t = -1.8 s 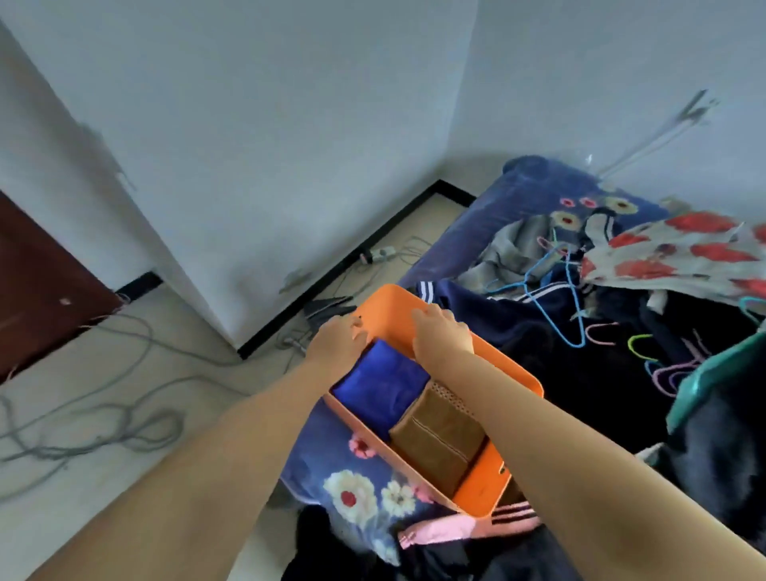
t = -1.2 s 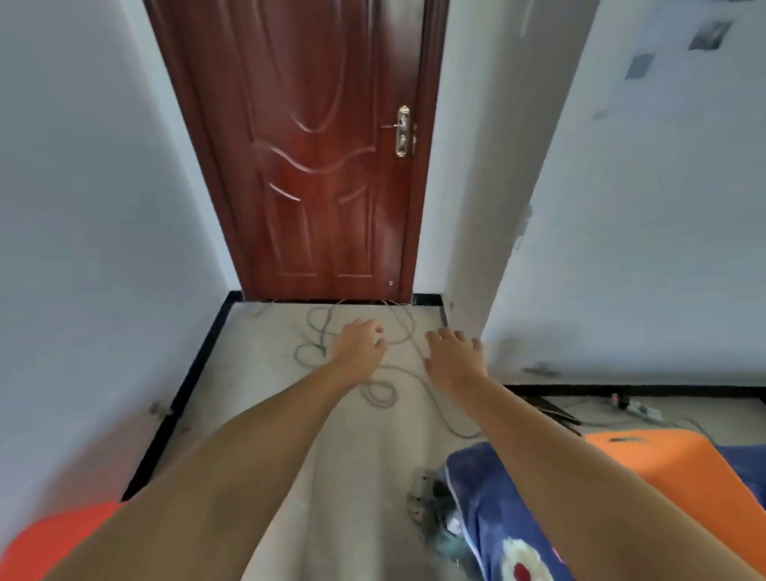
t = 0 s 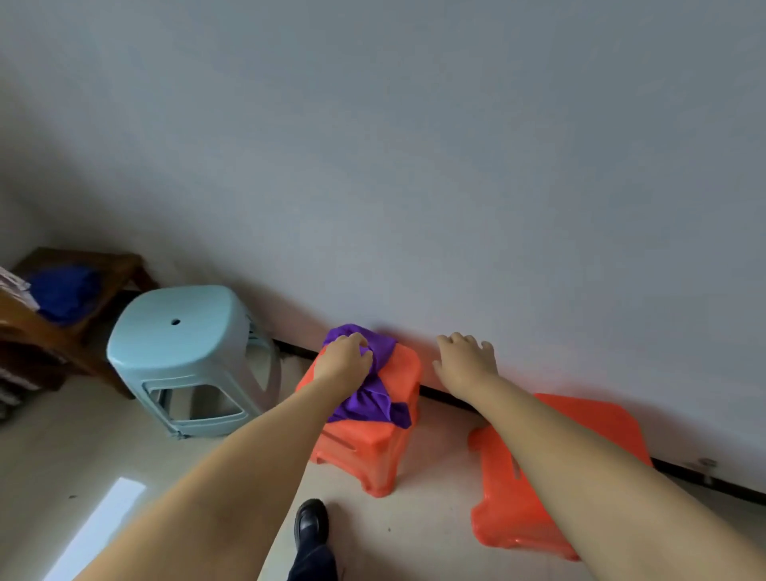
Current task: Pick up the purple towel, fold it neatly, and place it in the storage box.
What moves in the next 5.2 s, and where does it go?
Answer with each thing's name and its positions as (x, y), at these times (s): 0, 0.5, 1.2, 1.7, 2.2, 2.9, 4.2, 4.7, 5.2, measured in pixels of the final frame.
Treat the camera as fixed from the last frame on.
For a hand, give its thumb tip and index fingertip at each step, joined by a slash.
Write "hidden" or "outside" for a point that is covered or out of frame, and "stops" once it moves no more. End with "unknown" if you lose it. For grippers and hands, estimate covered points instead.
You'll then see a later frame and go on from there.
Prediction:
purple towel: (369, 381) (369, 381) (366, 374) (361, 353) (354, 314) (360, 278) (358, 287) (359, 280) (371, 290)
left hand: (366, 352)/(366, 348) (336, 337)/(337, 341) (358, 381)/(358, 366) (357, 340)/(364, 342) (313, 276)/(321, 282) (276, 238)/(276, 238) (271, 223)/(268, 219) (265, 233)/(267, 230) (286, 259)/(288, 263)
right hand: (437, 356)/(442, 345) (388, 344)/(396, 339) (380, 376)/(379, 373) (374, 339)/(358, 340) (393, 285)/(387, 285) (434, 238)/(431, 235) (453, 257)/(454, 259) (450, 255)/(451, 246) (471, 254)/(463, 256)

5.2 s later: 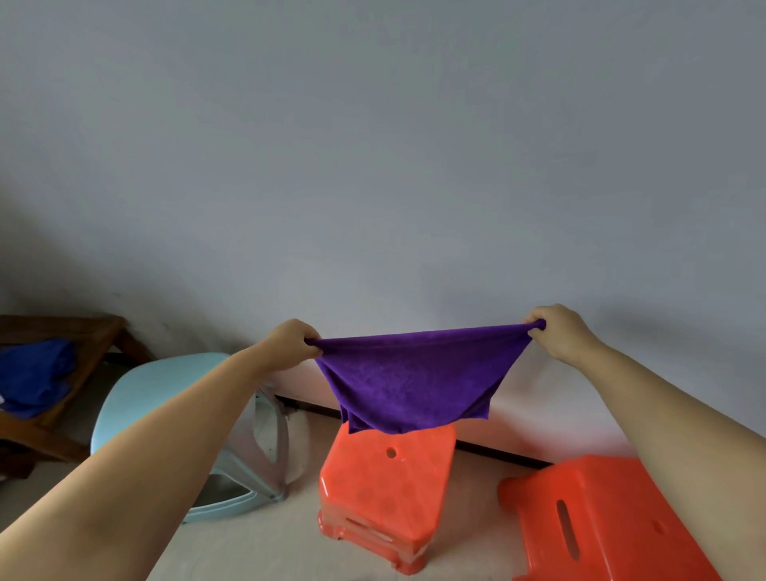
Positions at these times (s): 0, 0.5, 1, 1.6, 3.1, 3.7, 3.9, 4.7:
purple towel: (416, 375) (411, 337) (400, 395) (394, 448) (399, 453) (366, 438) (361, 439) (394, 418)
left hand: (318, 351)/(319, 352) (313, 306)/(317, 304) (306, 385)/(311, 384) (319, 423)/(323, 426) (336, 453)/(336, 456) (320, 428)/(337, 446) (344, 435)/(345, 445) (378, 406)/(386, 408)
right hand: (535, 331)/(526, 334) (508, 303)/(512, 300) (494, 389)/(492, 384) (471, 438)/(469, 432) (453, 447)/(452, 443) (321, 454)/(326, 437) (357, 446)/(354, 438) (414, 420)/(407, 423)

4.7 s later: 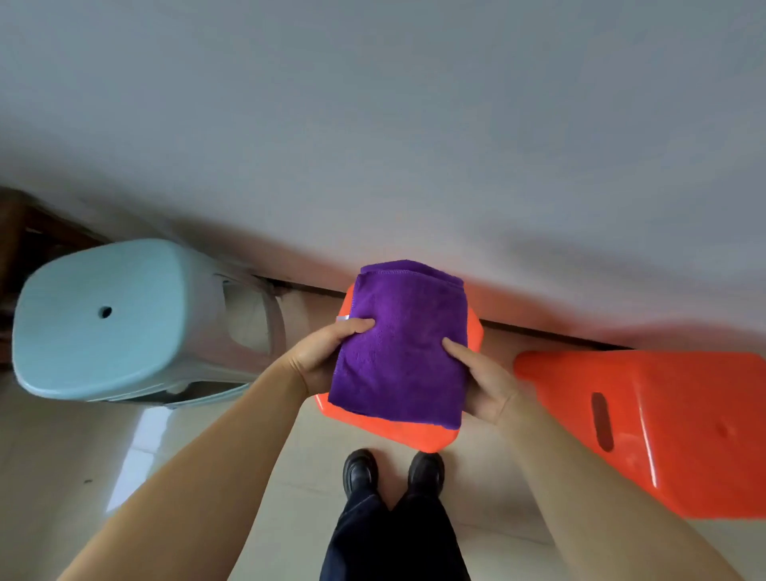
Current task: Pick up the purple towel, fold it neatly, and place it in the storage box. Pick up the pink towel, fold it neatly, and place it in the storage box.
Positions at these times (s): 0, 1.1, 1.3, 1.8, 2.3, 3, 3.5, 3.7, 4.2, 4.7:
purple towel: (403, 345) outside hidden hidden outside outside outside outside hidden hidden
left hand: (378, 331)/(391, 338) outside unknown
right hand: (434, 344)/(424, 344) outside unknown

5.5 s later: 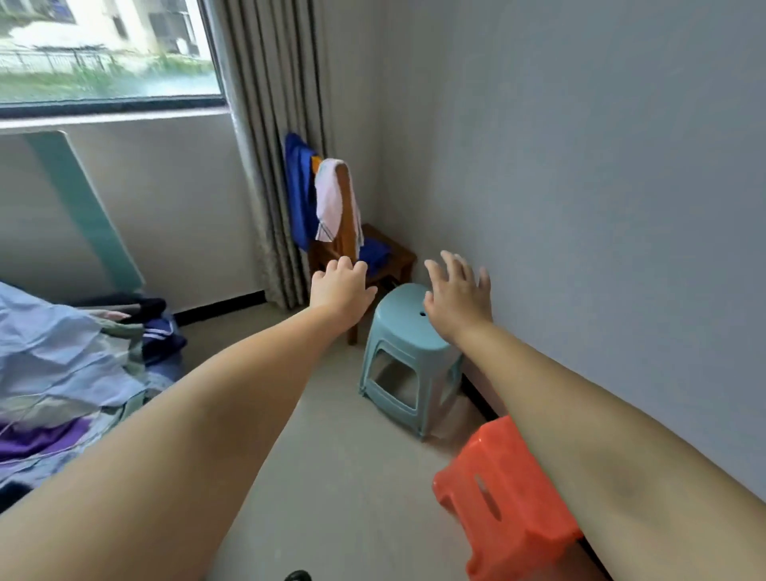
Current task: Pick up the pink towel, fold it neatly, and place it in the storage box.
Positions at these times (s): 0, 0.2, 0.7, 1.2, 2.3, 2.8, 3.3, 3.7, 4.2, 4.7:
pink towel with striped edges: (330, 199) (330, 199) (330, 199) (330, 199) (332, 187) (333, 137) (376, 134) (399, 154) (395, 177) (402, 198)
left hand: (375, 284)/(361, 267) (312, 253)/(301, 241) (278, 201)/(272, 194) (291, 155)/(285, 154) (343, 162)/(336, 163) (353, 106)/(355, 116) (381, 100)/(383, 105) (415, 105)/(414, 112) (420, 127)/(419, 132) (396, 154)/(394, 161)
right hand: (431, 290)/(430, 260) (368, 257)/(370, 232) (333, 214)/(337, 200) (342, 159)/(344, 147) (345, 167)/(343, 174) (365, 112)/(361, 109) (436, 110)/(433, 108) (426, 155)/(412, 164) (405, 188)/(394, 197) (458, 179)/(451, 183)

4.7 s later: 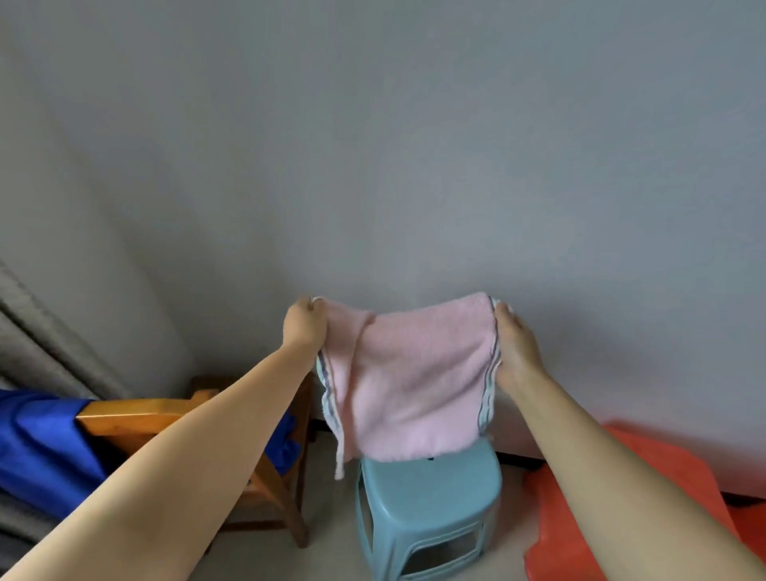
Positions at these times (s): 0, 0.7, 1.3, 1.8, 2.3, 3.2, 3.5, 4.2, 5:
pink towel with striped edges: (409, 377) (433, 386) (448, 345) (443, 365) (443, 365) (435, 336) (441, 390) (439, 463) (434, 469)
left hand: (315, 304)/(322, 319) (351, 312)/(363, 312) (340, 313)/(350, 292) (333, 299)/(342, 289) (332, 318)/(336, 313) (362, 317)/(367, 315) (357, 397)/(361, 391) (368, 433)/(371, 434) (383, 451)/(374, 460)
right hand: (492, 303)/(477, 311) (551, 305)/(552, 305) (575, 270)/(571, 275) (569, 277)/(570, 283) (549, 320)/(554, 322) (534, 313)/(533, 321) (534, 391)/(531, 387) (517, 436)/(516, 438) (487, 449)/(502, 466)

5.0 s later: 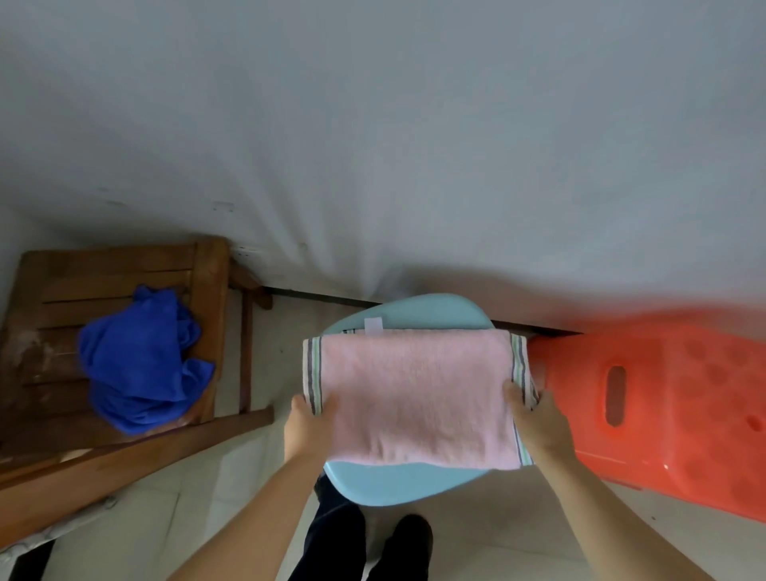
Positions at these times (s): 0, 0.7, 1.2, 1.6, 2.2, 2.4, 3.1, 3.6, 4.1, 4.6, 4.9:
pink towel with striped edges: (419, 398) (367, 398) (353, 384) (356, 401) (510, 407) outside hidden hidden hidden hidden outside
left hand: (334, 394)/(321, 406) (295, 374)/(322, 400) (317, 369)/(316, 390) (335, 379)/(315, 377) (473, 373)/(472, 371) (740, 434)/(723, 428) unknown
right hand: (508, 382)/(525, 397) (404, 373)/(406, 356) (305, 417)/(301, 414) (389, 386)/(397, 402) (580, 418)/(569, 389) outside unknown

